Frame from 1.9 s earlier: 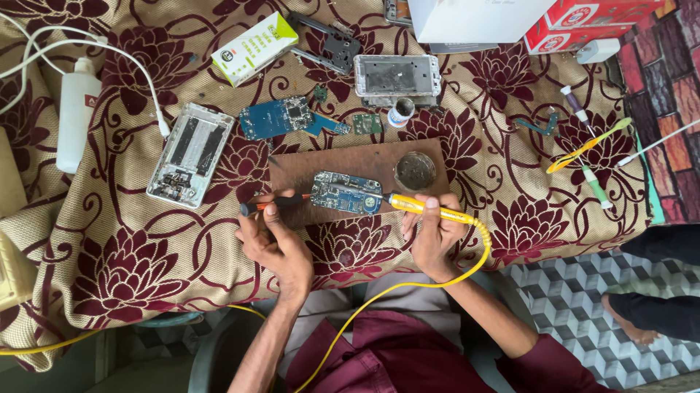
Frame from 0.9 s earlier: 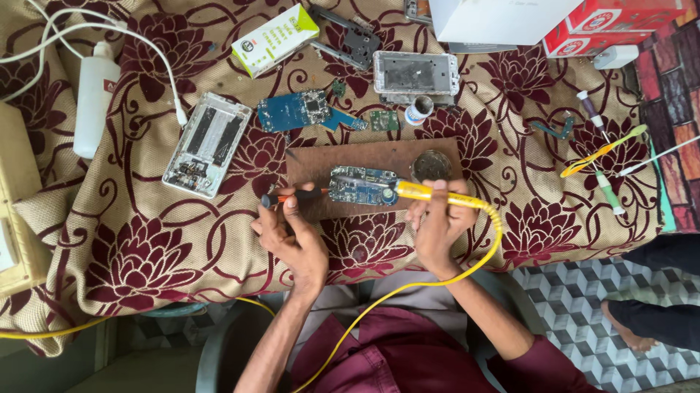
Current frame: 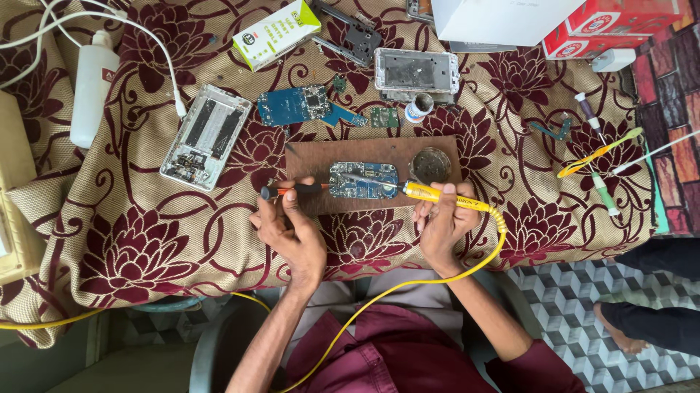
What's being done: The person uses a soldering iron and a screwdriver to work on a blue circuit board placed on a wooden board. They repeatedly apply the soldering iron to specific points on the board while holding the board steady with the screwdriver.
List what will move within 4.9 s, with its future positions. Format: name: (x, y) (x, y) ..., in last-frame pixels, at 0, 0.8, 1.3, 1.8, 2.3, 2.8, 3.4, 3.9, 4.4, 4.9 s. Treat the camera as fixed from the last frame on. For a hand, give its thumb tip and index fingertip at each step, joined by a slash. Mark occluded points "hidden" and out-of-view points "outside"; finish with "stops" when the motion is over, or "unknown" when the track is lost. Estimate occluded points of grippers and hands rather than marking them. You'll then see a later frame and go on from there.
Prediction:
yellow soldering iron: (427, 192) (426, 191) (424, 179) (414, 158) (414, 153) (422, 160) (470, 171) (460, 236) (441, 232) (443, 233)
right hand: (449, 188)/(435, 193) (452, 186)/(438, 191) (444, 169)/(434, 185) (429, 140)/(438, 168) (430, 133)/(431, 157) (441, 143)/(431, 160) (504, 159)/(483, 168) (490, 239)/(479, 228) (466, 239)/(457, 228) (464, 240)/(456, 229)

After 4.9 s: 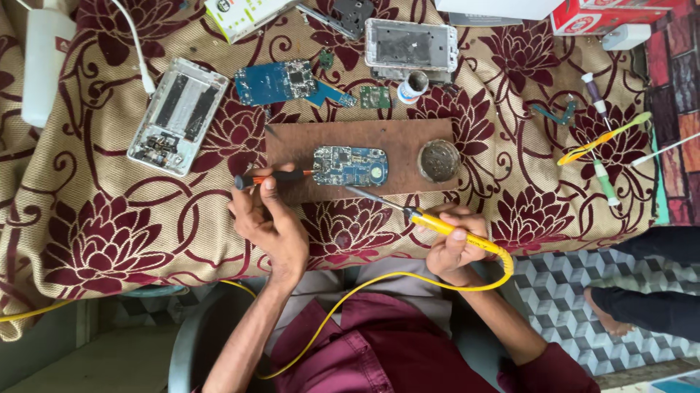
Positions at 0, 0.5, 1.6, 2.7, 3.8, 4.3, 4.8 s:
right hand: (455, 231)/(447, 218) (453, 229)/(444, 216) (464, 223)/(451, 213) stops

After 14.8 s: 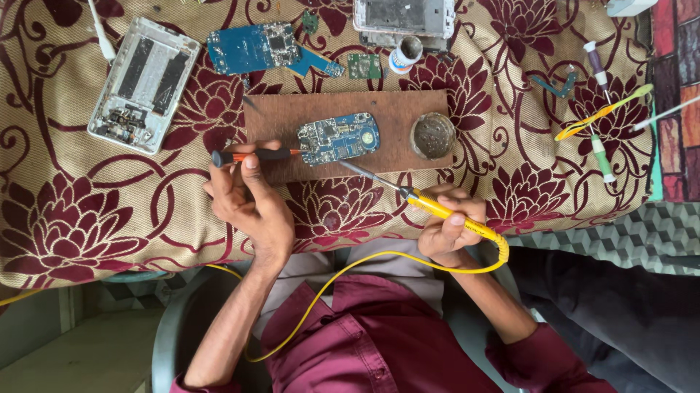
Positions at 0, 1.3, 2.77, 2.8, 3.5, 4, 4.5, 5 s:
yellow soldering iron: (428, 204) (453, 192) (497, 183) (496, 184) (463, 186) (443, 195) (470, 193) (473, 191)
black and orange screwdriver: (258, 155) (258, 152) (289, 117) (288, 117) (283, 173) (278, 131) (285, 136) (290, 133)
rounded blue circuit board: (339, 139) (339, 139) (341, 155) (342, 155) (353, 156) (353, 156) (345, 156) (342, 143)
left hand: (248, 156)/(251, 149) (247, 152)/(252, 145) (285, 117)/(290, 109) (285, 118)/(289, 110) (273, 173)/(272, 171) (269, 131)/(274, 130) (279, 137)/(283, 137) (286, 140)/(288, 133)
right hand: (455, 214)/(450, 201) (495, 207)/(469, 183) (529, 204)/(502, 175) (530, 207)/(502, 176) (491, 205)/(474, 181) (466, 211)/(455, 189) (497, 218)/(489, 183) (507, 202)/(488, 184)

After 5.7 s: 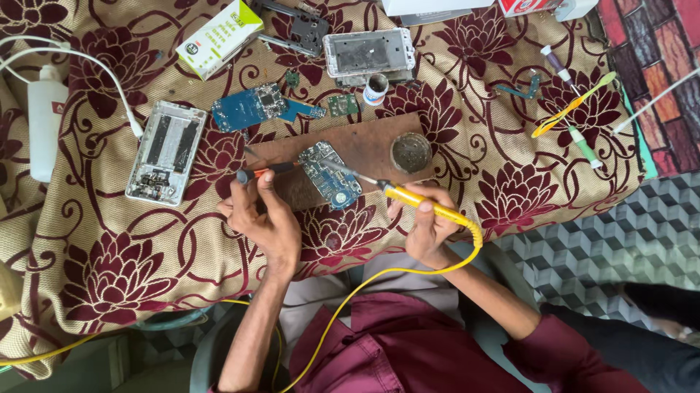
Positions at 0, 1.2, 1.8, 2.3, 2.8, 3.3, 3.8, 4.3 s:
yellow soldering iron: (406, 196) (390, 204) (391, 206) (394, 207) (392, 206) (390, 206) (394, 205) (433, 185)
black and orange screwdriver: (269, 170) (269, 173) (268, 171) (266, 172) (265, 172) (266, 172) (266, 173) (267, 185)
left hand: (266, 174)/(267, 171) (264, 176)/(268, 180) (263, 176)/(267, 180) (260, 175)/(264, 176) (259, 174)/(266, 172) (260, 176)/(265, 174) (260, 176)/(265, 175) (262, 189)/(265, 185)
right hand: (423, 206)/(412, 188) (404, 210)/(395, 195) (407, 211)/(396, 197) (409, 210)/(399, 197) (408, 213)/(397, 199) (407, 214)/(396, 198) (416, 212)/(401, 198) (465, 190)/(439, 178)

